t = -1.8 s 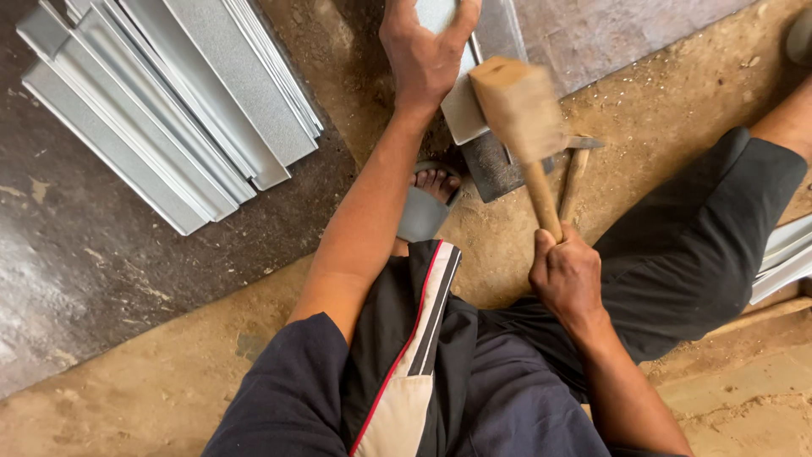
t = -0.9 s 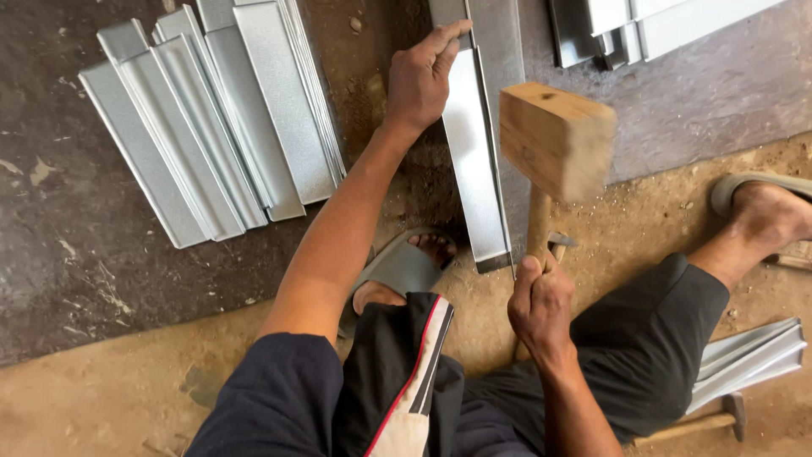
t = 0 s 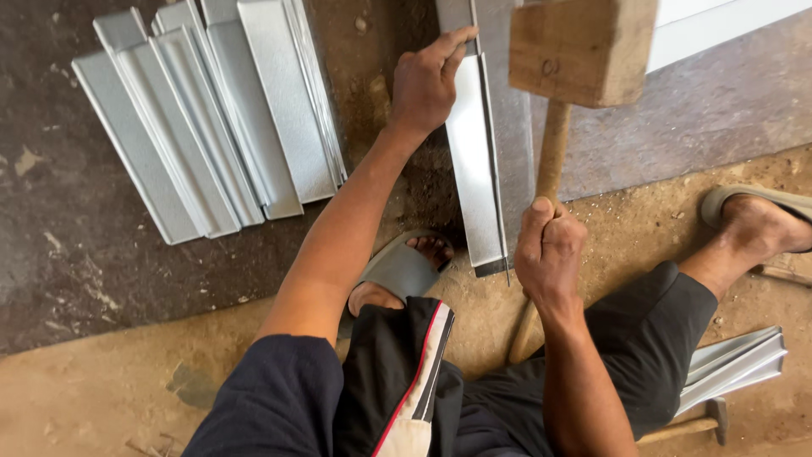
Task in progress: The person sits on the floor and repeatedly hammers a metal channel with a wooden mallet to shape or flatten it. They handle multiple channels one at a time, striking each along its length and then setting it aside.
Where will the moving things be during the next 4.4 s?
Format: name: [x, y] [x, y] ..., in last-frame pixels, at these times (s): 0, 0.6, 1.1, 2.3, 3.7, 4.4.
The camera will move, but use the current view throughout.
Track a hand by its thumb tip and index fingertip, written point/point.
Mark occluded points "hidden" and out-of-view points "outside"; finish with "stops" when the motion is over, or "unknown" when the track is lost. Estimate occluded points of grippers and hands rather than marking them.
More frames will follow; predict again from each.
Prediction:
wooden mallet: [566, 86] [538, 172] [530, 216] [542, 98] [565, 173] [548, 111]
left hand: [466, 48]/[474, 29] [464, 47]/[465, 46] unknown
right hand: [539, 197]/[530, 239] [532, 258]/[529, 288] [529, 299]/[526, 313] [541, 203]/[523, 241] [538, 254]/[532, 275] [533, 213]/[532, 247]

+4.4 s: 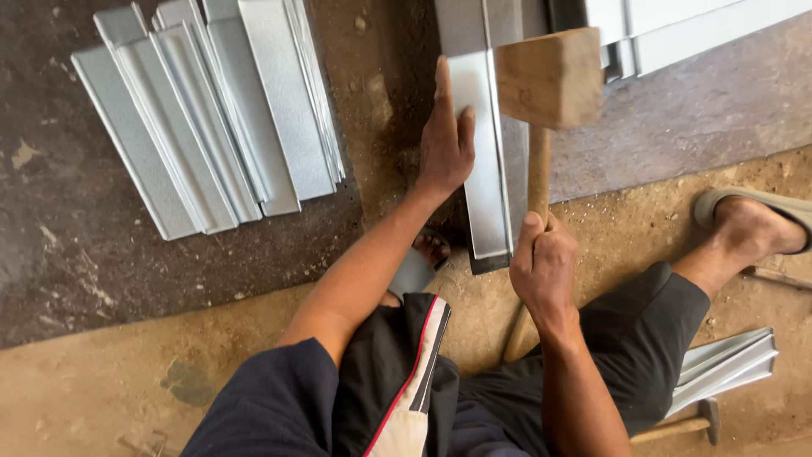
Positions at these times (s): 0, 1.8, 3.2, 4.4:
wooden mallet: [543, 112] [588, 232] stops
galvanized metal channel: [482, 155] [473, 149] [477, 224] [518, 158]
thin metal rod: [497, 127] [497, 127] [341, 158] [526, 111]
left hand: [468, 106]/[439, 62] [481, 99]/[483, 68] [438, 175]/[411, 187] [540, 156]/[529, 147]
right hand: [528, 212]/[526, 246] [579, 263]/[611, 257] [539, 230]/[552, 243] [514, 217]/[500, 233]

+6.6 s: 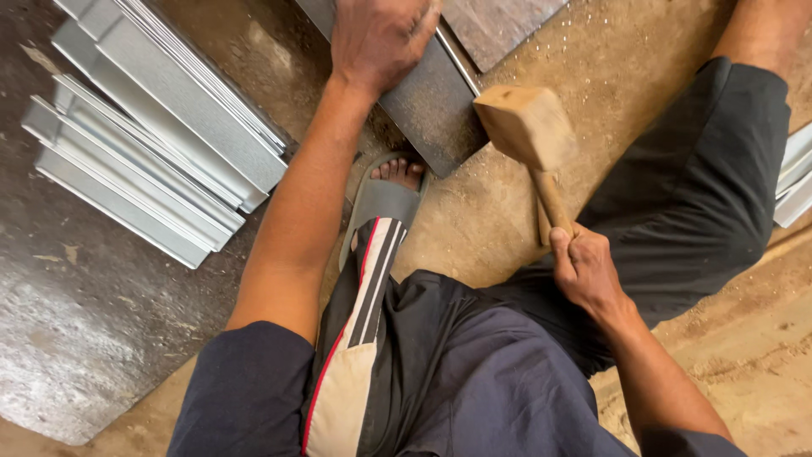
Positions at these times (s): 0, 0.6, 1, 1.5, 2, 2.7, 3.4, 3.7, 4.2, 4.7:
wooden mallet: [533, 146] [521, 78] [502, 102] [521, 32] outside [525, 97] outside outside outside outside
galvanized metal channel: [441, 41] [447, 40] outside [437, 17] [433, 12] [439, 16] outside [435, 9] stops
thin metal rod: [439, 36] [438, 29] outside outside outside outside outside outside outside outside
left hand: [435, 9]/[424, 6] [436, 6]/[426, 4] outside outside outside outside [479, 61]/[461, 45] [479, 61]/[462, 44] [480, 55]/[462, 39] [477, 45]/[464, 37]
right hand: [561, 227]/[557, 243] [544, 189]/[548, 211] [537, 192]/[555, 219] [535, 152]/[534, 175] [534, 131]/[540, 157] [568, 181]/[588, 206] [504, 74]/[515, 118] [506, 64]/[513, 110] [489, 45]/[501, 86] [499, 58]/[509, 101]

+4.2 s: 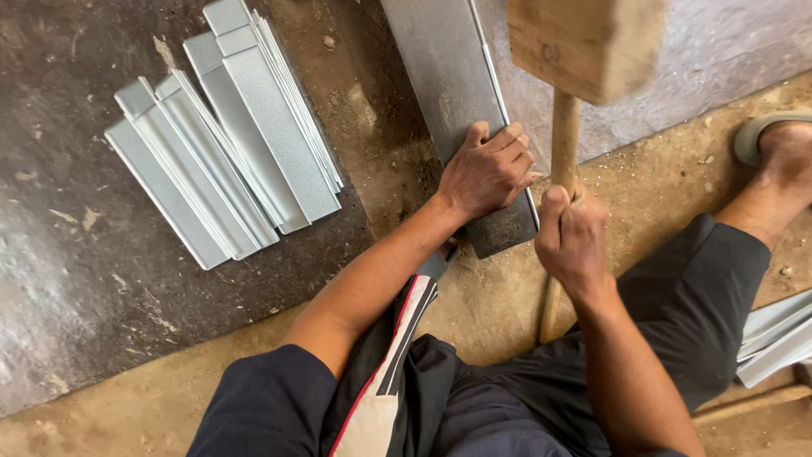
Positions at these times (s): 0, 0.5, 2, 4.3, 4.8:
wooden mallet: [574, 76] [587, 89] [575, 161] [595, 236] [629, 132]
galvanized metal channel: [510, 133] [514, 136] [518, 156] hidden [521, 138]
thin metal rod: [500, 102] [503, 101] [511, 127] hidden [527, 87]
left hand: [535, 176]/[524, 160] [535, 169]/[525, 159] [542, 211]/[535, 202] unknown
right hand: [552, 176]/[550, 206] [557, 187]/[553, 219] [574, 243]/[571, 264] [578, 320]/[575, 335] [552, 213]/[553, 215]

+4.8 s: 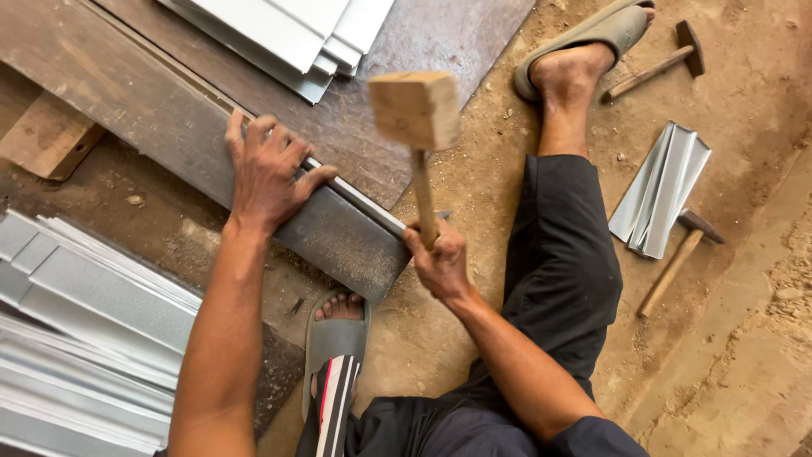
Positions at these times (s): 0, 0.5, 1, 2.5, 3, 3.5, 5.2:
wooden mallet: [416, 137] [394, 169] [299, 149] [387, 208] [413, 223] [465, 151] [465, 151]
galvanized metal channel: [340, 188] [312, 226] [319, 222] hidden hidden [308, 206] hidden
thin metal rod: [298, 157] [274, 196] [279, 197] [285, 201] [285, 201] [280, 181] [224, 253]
left hand: [339, 174]/[313, 154] [303, 195]/[260, 142] [231, 168]/[215, 134] unknown
right hand: [405, 230]/[408, 231] [385, 266]/[392, 256] [361, 229]/[386, 257] [430, 279]/[445, 295] [453, 294]/[461, 310] [452, 226]/[477, 210] [528, 244]/[528, 225]

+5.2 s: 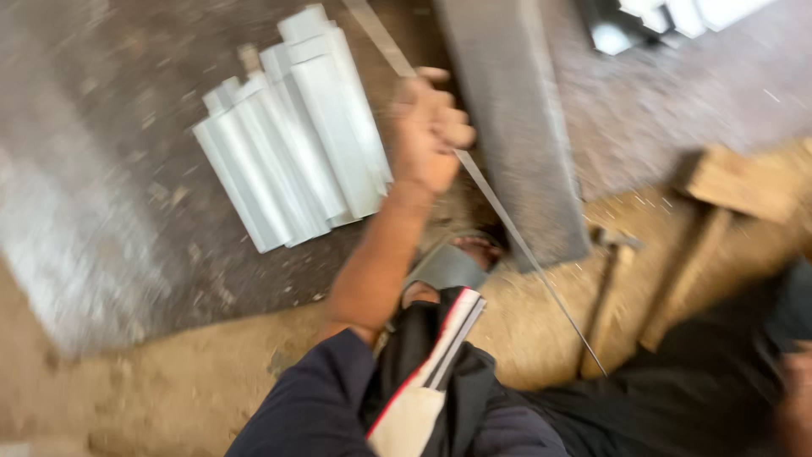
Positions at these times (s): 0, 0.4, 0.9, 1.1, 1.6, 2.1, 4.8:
wooden mallet: [723, 209] [723, 209] [723, 209] [723, 209] [723, 209] [723, 209] [595, 207]
thin metal rod: [459, 152] [505, 125] [524, 103] [536, 103] [507, 124] [536, 122] [519, 120]
galvanized metal channel: [340, 133] [340, 133] [310, 136] [365, 106] [487, 115] [495, 107] [501, 134]
left hand: [412, 77]/[437, 75] [396, 110]/[390, 87] [295, 147]/[281, 126] [343, 130]/[334, 99] [470, 135]/[468, 106] [534, 94]/[500, 56] [522, 84]/[490, 47]
right hand: [705, 342]/[722, 325] [569, 317]/[565, 336] [573, 309]/[566, 325] [573, 315]/[567, 335] [554, 300]/[550, 323] [582, 302]/[588, 311] [580, 292]/[574, 312]

